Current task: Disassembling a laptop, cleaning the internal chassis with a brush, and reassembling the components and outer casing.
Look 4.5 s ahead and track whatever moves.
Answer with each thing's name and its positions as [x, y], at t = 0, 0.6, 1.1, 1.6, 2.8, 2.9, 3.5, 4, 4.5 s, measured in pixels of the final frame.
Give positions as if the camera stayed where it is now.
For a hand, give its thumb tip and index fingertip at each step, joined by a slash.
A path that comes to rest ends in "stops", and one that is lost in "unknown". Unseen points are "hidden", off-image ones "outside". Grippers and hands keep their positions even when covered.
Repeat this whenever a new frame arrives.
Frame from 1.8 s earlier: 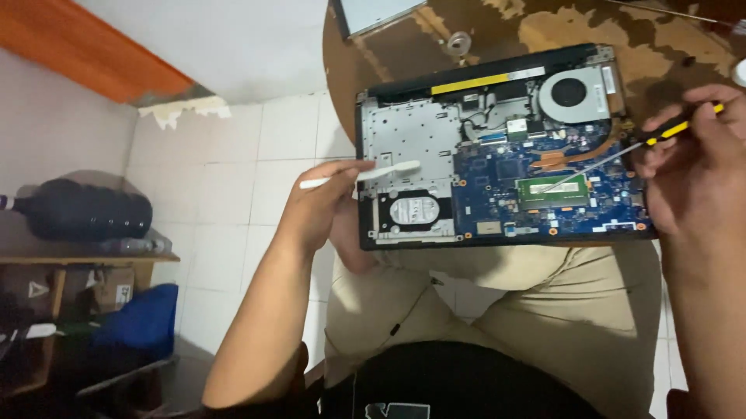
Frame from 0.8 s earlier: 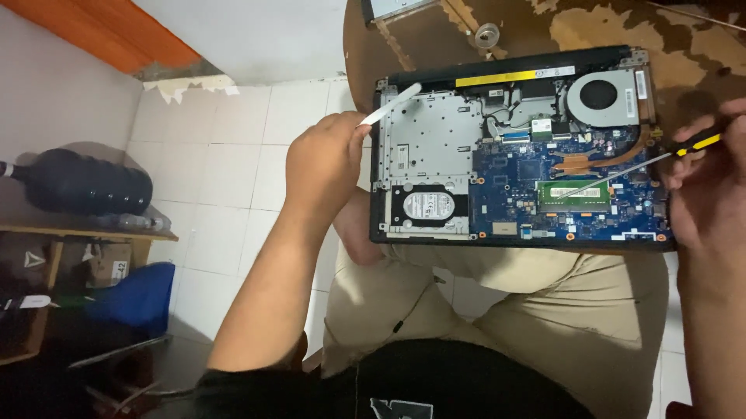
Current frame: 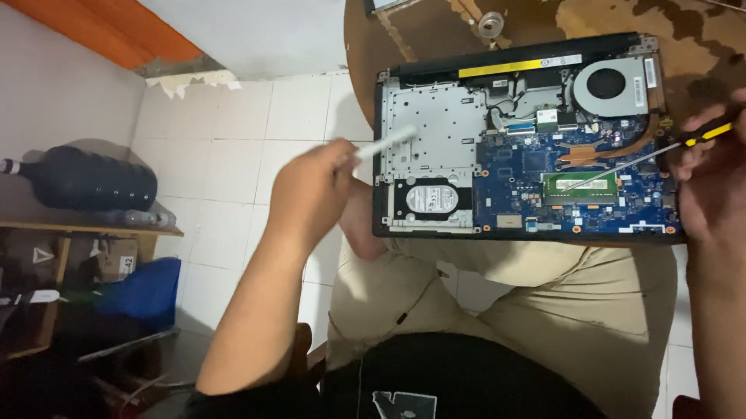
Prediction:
white toothbrush: [368, 150] [337, 131] [357, 156] [376, 161] [423, 145] [424, 142] [434, 121] [406, 102] [405, 112]
left hand: [349, 165]/[351, 159] [326, 149]/[327, 147] [335, 173]/[339, 163] [353, 175]/[364, 161] [400, 148]/[407, 142] [401, 146]/[407, 141] [407, 133]/[412, 123] [379, 121]/[389, 108] [382, 126]/[384, 117]

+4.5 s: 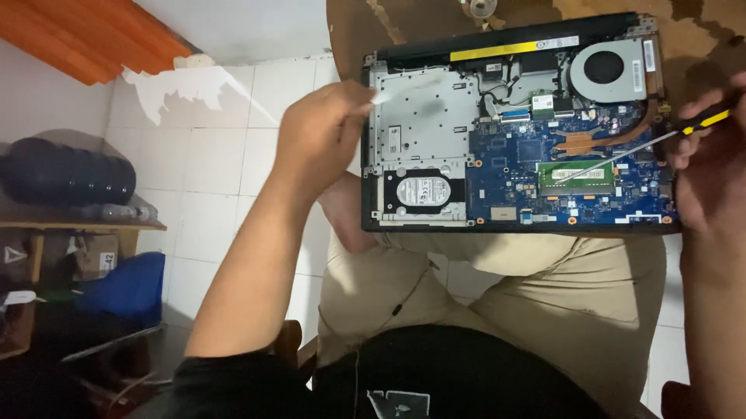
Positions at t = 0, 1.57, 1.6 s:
white toothbrush: [390, 93] [370, 125] [378, 141]
left hand: [366, 109]/[368, 98] [338, 142]/[348, 132] [338, 143]/[347, 134]

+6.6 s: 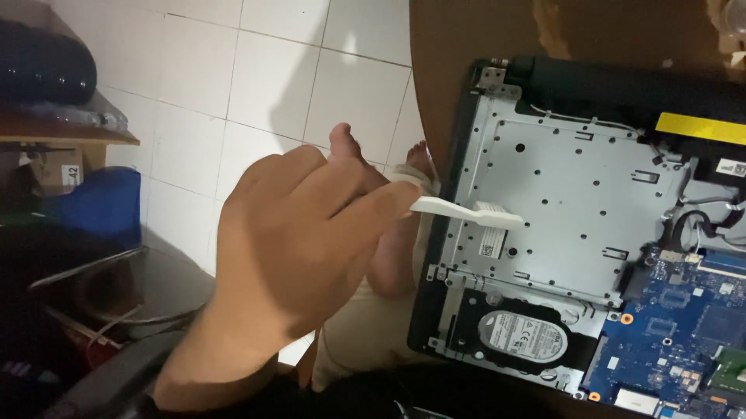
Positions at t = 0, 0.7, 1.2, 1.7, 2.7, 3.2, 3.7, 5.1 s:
white toothbrush: [434, 206] [440, 175] [477, 80] outside stops
silver optical drive with yellow label: hidden hidden hidden hidden outside [452, 99] [473, 141] [556, 187]
left hand: [372, 175]/[410, 176] [390, 170]/[412, 165] [402, 114]/[419, 72] outside outside [371, 139]/[385, 80] [407, 174]/[417, 111] [505, 227]/[469, 132]

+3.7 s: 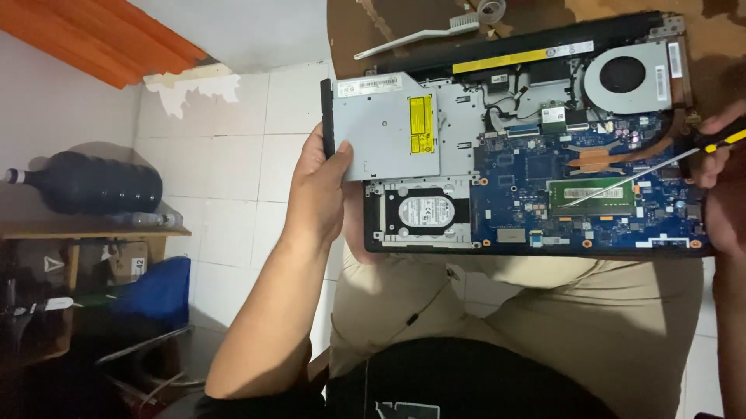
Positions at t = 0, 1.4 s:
silver optical drive with yellow label: [381, 128] [419, 130]
left hand: [345, 150]/[347, 119] [395, 156]/[366, 113]
right hand: outside/[717, 125] outside/[703, 142]

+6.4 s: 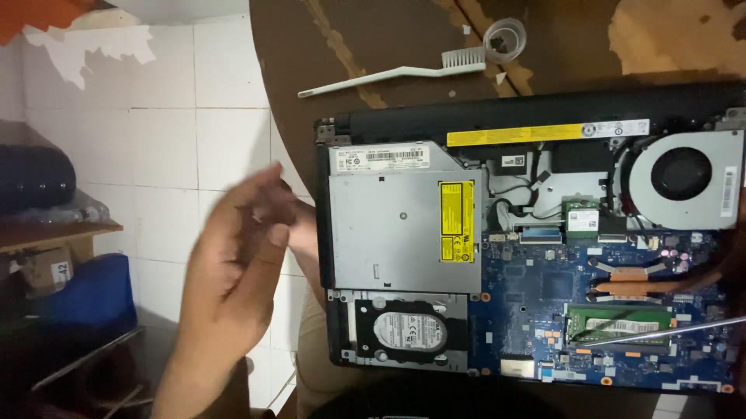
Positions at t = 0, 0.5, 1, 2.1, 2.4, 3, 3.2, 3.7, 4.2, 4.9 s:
yellow and black screwdriver: hidden hidden [720, 285] outside outside outside outside outside outside outside
left hand: [283, 236]/[280, 173] [327, 278]/[326, 205] [325, 273]/[310, 194] [324, 266]/[308, 200] [328, 261]/[304, 181] [324, 286]/[301, 171] [315, 261]/[298, 174] [328, 281]/[307, 144] [340, 288]/[301, 148] [261, 232]/[267, 145]

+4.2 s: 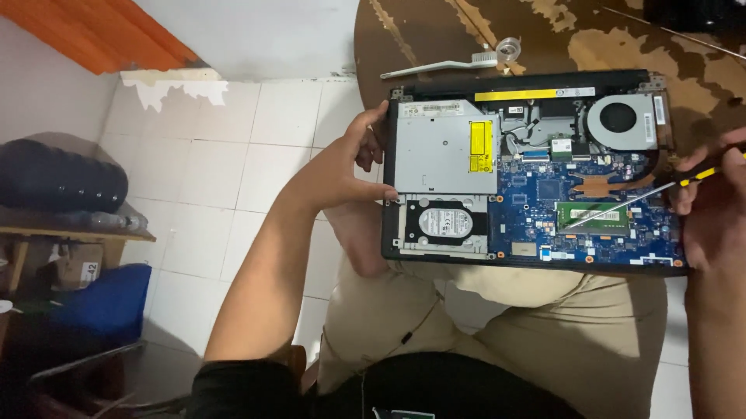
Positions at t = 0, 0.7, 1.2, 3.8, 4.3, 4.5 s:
yellow and black screwdriver: [670, 186] [674, 171] outside hidden hidden outside
black laptop bottom cover: hidden hidden outside hidden hidden [575, 142]
left hand: [392, 200]/[386, 106] [356, 144]/[362, 109] [381, 163]/[379, 154] [308, 88]/[296, 42] [378, 227]/[365, 99] [403, 266]/[373, 161]
right hand: [735, 156]/[729, 138] [742, 139]/[745, 121] outside unknown

